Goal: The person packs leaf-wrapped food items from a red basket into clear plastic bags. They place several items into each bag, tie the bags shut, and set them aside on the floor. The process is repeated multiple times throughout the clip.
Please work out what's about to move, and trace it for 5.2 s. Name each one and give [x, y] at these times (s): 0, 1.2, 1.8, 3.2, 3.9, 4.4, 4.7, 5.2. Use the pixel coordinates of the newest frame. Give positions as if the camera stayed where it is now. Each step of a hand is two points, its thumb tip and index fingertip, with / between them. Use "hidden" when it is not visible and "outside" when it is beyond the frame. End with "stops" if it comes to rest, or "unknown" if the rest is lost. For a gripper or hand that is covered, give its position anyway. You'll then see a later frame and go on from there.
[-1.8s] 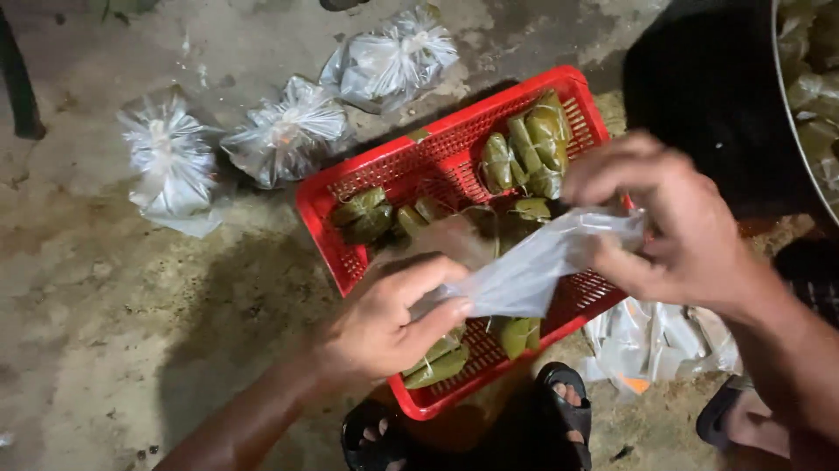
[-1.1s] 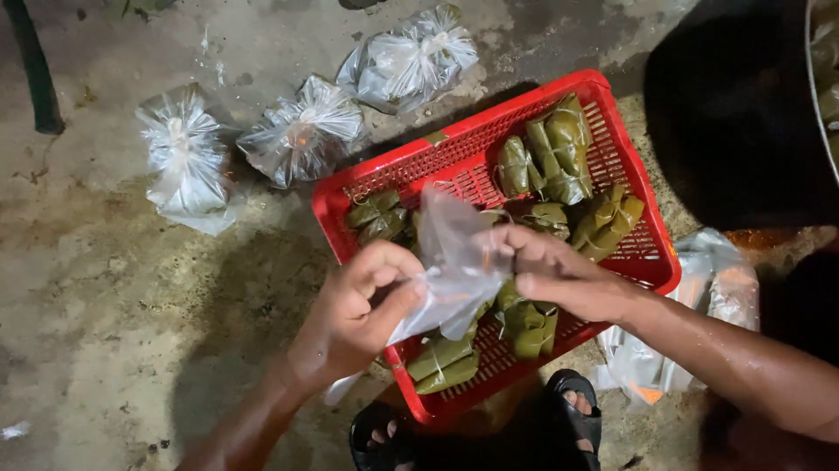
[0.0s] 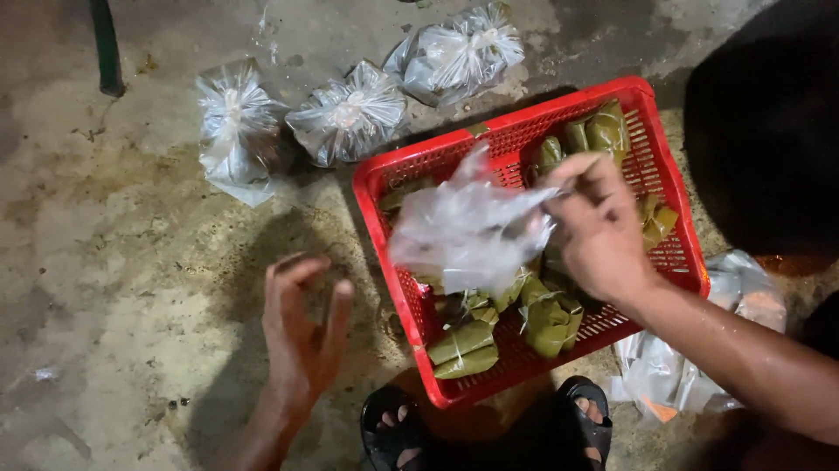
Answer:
clear plastic bag: [465, 229] [455, 279] [470, 328] [315, 268] [297, 321] [309, 293] [298, 300] [261, 303]
green leaf-wrapped parcel: hidden hidden hidden [366, 282] [300, 280] [297, 314] [307, 288] [303, 286]
left hand: [353, 288]/[342, 272] [434, 389]/[434, 379] [402, 260]/[402, 218] [315, 292]/[269, 248] [261, 335]/[239, 301] [216, 306]/[212, 290] [268, 349]/[246, 326] [210, 325]/[189, 298]
right hand: [554, 197]/[556, 184] [516, 197]/[500, 196] [502, 263]/[475, 264] [385, 294]/[374, 255] [281, 301]/[329, 260] [299, 339]/[315, 287] [301, 312]/[326, 272] [290, 307]/[327, 256]

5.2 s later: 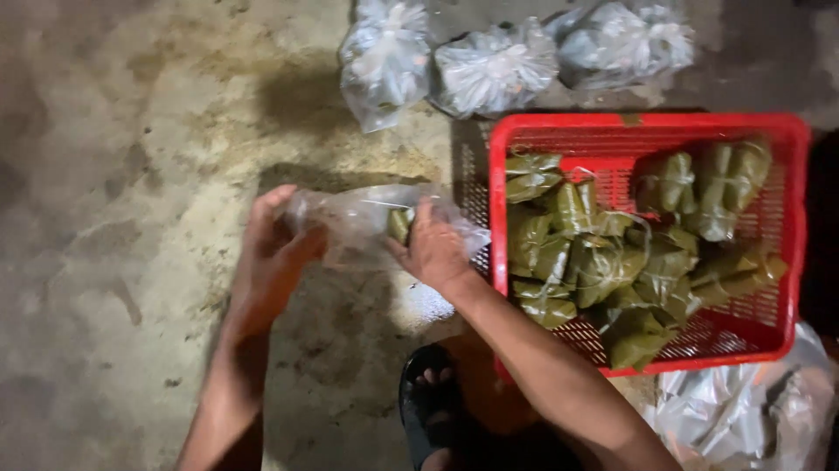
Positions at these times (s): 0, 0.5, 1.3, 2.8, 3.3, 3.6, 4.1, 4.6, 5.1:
clear plastic bag: [374, 225] [390, 225] [392, 231] [414, 237] [418, 234] [417, 235] [377, 233] [387, 231] [400, 239]
green leaf-wrapped parcel: [402, 224] [397, 222] [405, 221] [428, 231] stops
green leaf-wrapped parcel: [532, 242] [532, 242] [532, 242] [532, 242] [515, 233] [552, 236] [402, 232] [397, 231] [391, 230]
left hand: [326, 230]/[307, 198] [342, 229]/[325, 196] [323, 248]/[314, 226] [358, 255]/[341, 228] [378, 263]/[352, 232] [370, 261]/[349, 230] [336, 240]/[332, 218] [352, 251]/[347, 221] [344, 252]/[337, 220]
right hand: [381, 241]/[425, 202] [393, 272]/[400, 221] [389, 250]/[418, 205] [517, 275]/[538, 233] [508, 267]/[525, 225] [546, 251]/[558, 207] [394, 268]/[402, 224] [389, 237]/[382, 219] [498, 188]/[504, 169]

